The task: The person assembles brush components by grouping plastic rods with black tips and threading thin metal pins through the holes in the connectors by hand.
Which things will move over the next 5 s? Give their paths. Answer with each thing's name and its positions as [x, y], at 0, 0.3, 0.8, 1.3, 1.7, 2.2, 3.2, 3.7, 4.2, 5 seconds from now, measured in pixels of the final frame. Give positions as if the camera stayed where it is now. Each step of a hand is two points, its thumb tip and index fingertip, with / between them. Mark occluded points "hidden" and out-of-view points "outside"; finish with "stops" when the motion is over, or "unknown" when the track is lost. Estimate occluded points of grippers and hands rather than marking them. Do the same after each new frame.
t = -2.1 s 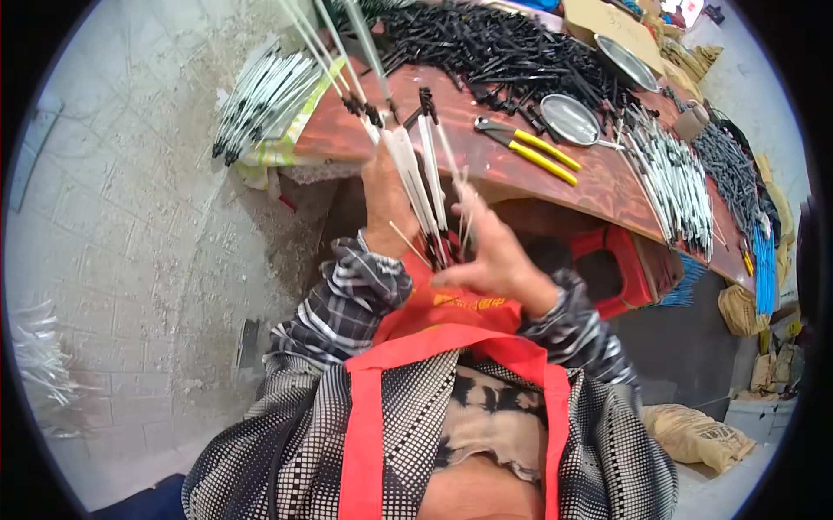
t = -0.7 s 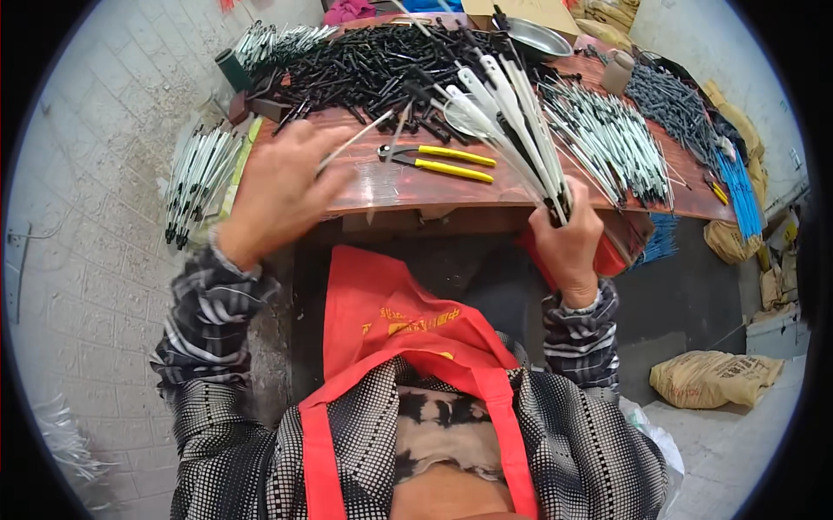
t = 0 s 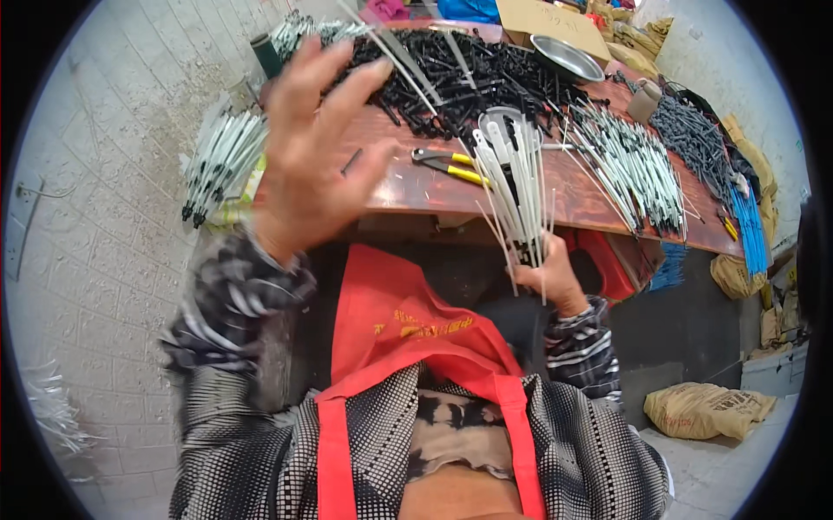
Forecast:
assembled bundle of white rods on a black hub: [514, 188] [500, 215] [490, 196] [478, 244] [287, 208] [187, 174] [219, 134] [229, 128] hidden hidden
bunch of hinged white rods with black tips: hidden hidden hidden hidden hidden hidden hidden hidden [602, 144] [641, 129]
left hand: [387, 139]/[391, 73] [350, 129]/[361, 114] [438, 190]/[442, 160] [330, 208]/[332, 209] [291, 243]/[312, 224] [198, 170]/[201, 167] [236, 133]/[226, 117] [241, 143]/[222, 116] [311, 100]/[296, 80] [535, 110]/[535, 99]
right hand: [510, 266]/[512, 246] [514, 291]/[513, 263] [472, 297]/[468, 261] [452, 334]/[448, 298] [323, 276]/[328, 247] [311, 246]/[296, 205] [398, 259]/[401, 248] [536, 169]/[533, 168] [604, 140]/[608, 140] [651, 137]/[648, 142]

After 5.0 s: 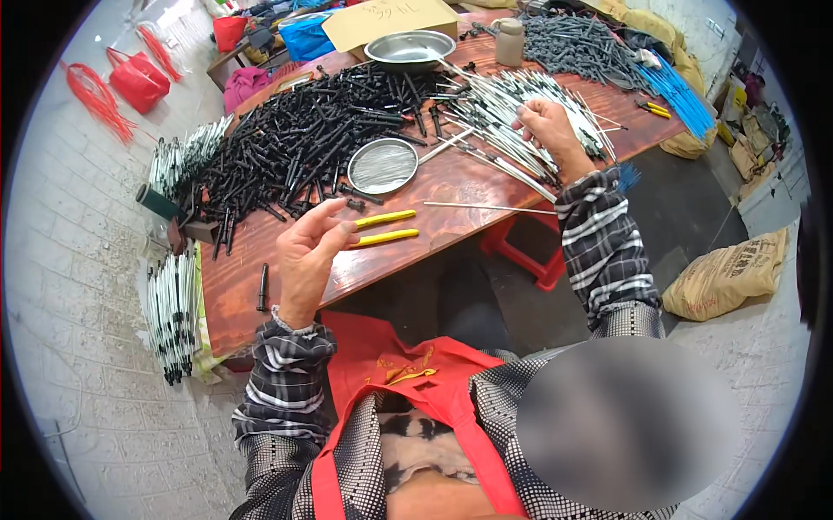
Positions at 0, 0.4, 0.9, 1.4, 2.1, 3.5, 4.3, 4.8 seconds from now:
bunch of hinged white rods with black tips: [501, 110] [461, 152] [339, 243] [342, 242] [336, 226] [443, 212] [319, 235] [288, 353]
left hand: [345, 222]/[344, 200] [335, 191]/[339, 183] [285, 204]/[296, 198] [272, 236]/[267, 221] [232, 209]/[267, 206] [244, 242]/[264, 229] [241, 230]/[267, 224] [202, 399]/[219, 376]
right hand: [517, 113]/[516, 119] [498, 177]/[501, 171] [403, 267]/[398, 253] [393, 284]/[383, 266] [422, 256]/[404, 252] [438, 211]/[433, 210] [392, 230]/[396, 215] [437, 233]/[432, 229]

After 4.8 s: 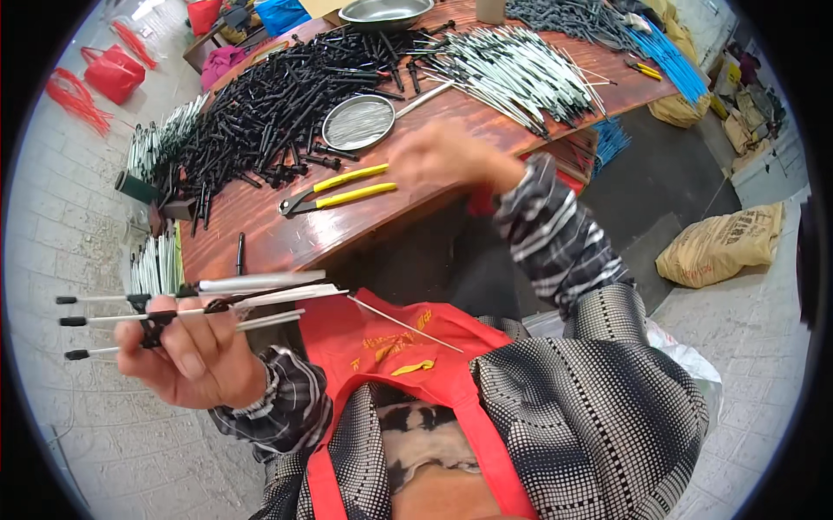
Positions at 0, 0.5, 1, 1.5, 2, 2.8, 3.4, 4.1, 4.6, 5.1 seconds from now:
bunch of hinged white rods with black tips: [221, 302] [253, 227] [253, 220] [230, 257] [238, 274] [263, 280] [262, 262] [250, 260] [253, 253] [235, 264]
hinged white rod with black connectors: hidden [465, 73] [445, 37] outside outside [288, 229] hidden hidden hidden hidden
hinged white rod with black connectors: hidden hidden hidden hidden hidden hidden hidden hidden [466, 94] [459, 52]
left hand: [129, 360]/[136, 328] [215, 243]/[228, 212] [232, 221]/[248, 202] [213, 254]/[228, 238] [211, 261]/[226, 247] [220, 243]/[232, 235] [211, 274]/[224, 243] [196, 254]/[214, 230] [202, 247]/[219, 228] [190, 250]/[206, 231]
right hand: [415, 174]/[409, 171] [473, 61]/[476, 62] [443, 33]/[450, 34] outside unknown

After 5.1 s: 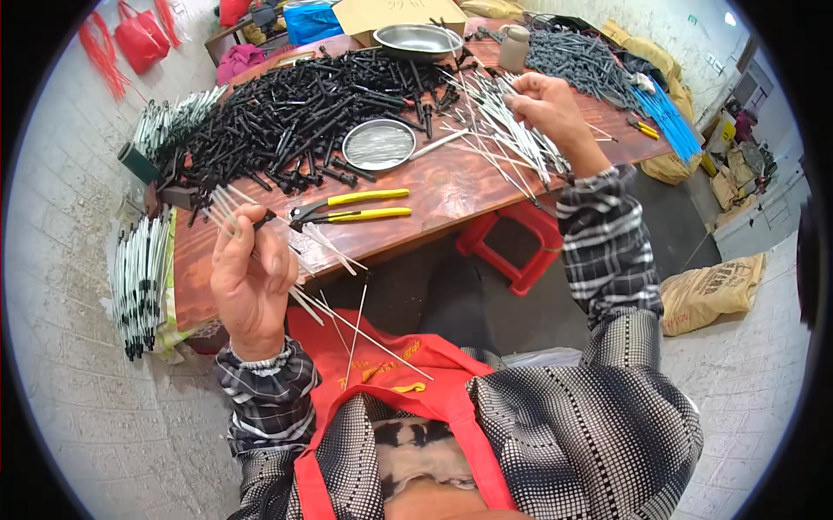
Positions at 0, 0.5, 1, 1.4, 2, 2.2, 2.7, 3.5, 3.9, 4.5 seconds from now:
bunch of hinged white rods with black tips: [280, 247] [305, 275] [331, 271] [343, 254] [323, 256] [291, 244] [275, 246] [286, 277] [263, 275] [229, 270]
hinged white rod with black connectors: [501, 94] [383, 227] [360, 246] [382, 203] hidden hidden hidden hidden hidden hidden
hinged white rod with black connectors: hidden hidden hidden hidden hidden [485, 108] [478, 78] [519, 185] [272, 211] [300, 197]
left hand: [231, 222]/[256, 206] [272, 218]/[292, 211] [292, 217]/[309, 197] [255, 229]/[284, 207] [265, 285]/[287, 248] [249, 249]/[268, 218] [239, 202]/[258, 181] [250, 212]/[270, 190] [251, 203]/[241, 188] [201, 200]/[187, 169]
right hand: [503, 99]/[503, 99] [388, 249]/[382, 236] [369, 250]/[360, 250] [431, 216]/[434, 202] [499, 133]/[502, 130] [491, 114]/[497, 110] [475, 63]/[471, 69] [467, 72]/[434, 84] [265, 186]/[262, 169] [327, 217]/[331, 210]

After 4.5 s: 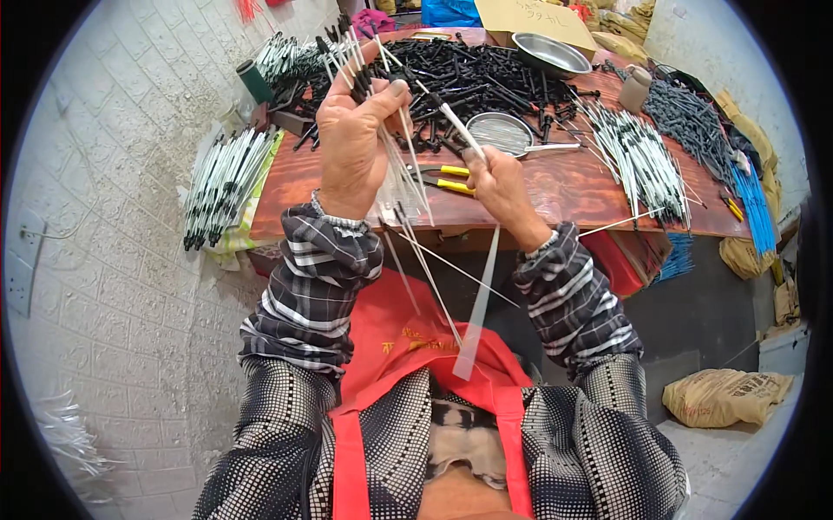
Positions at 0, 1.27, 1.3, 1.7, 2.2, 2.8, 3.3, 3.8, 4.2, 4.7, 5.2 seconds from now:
bunch of hinged white rods with black tips: [391, 149] [573, 154] [571, 159] [559, 145] [497, 122] [457, 122] [418, 127] [401, 145] [394, 176] [379, 204] [400, 223]
pair of hinged white rods with black connectors: hidden hidden hidden [675, 143] [681, 110] [601, 110] [466, 138] [466, 155] [476, 144] hidden hidden
left hand: [398, 86]/[388, 61] [552, 149]/[560, 143] [557, 159]/[562, 153] [548, 150]/[553, 155] [478, 120]/[490, 114] [441, 84]/[455, 76] [432, 82]/[419, 77] [397, 93]/[395, 88] [378, 120]/[392, 107] [326, 113]/[355, 93] [358, 167]/[397, 145]
right hand: [464, 159]/[466, 157] [670, 157]/[671, 156] [669, 157]/[670, 157] [678, 148]/[678, 148] [686, 130]/[684, 133] [636, 143]/[627, 145] [509, 198]/[502, 176] [479, 244]/[464, 231] [507, 202]/[499, 194] [471, 246]/[472, 222] [409, 281]/[417, 272]

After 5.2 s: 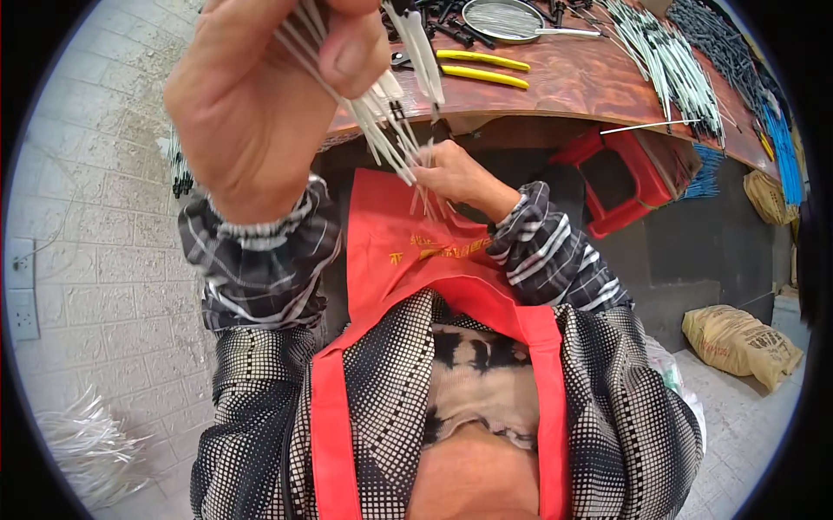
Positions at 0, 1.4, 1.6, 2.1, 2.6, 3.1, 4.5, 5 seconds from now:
bunch of hinged white rods with black tips: [377, 91] [453, 38] [450, 39] [441, 41] [465, 37] [510, 10] outside outside
left hand: outside [473, 27]/[492, 28] [469, 29]/[492, 33] [465, 26]/[484, 31] [482, 28]/[497, 36] [516, 22]/[529, 24] outside outside
right hand: [404, 176]/[415, 165] outside outside outside outside [678, 34]/[676, 39] outside [523, 15]/outside

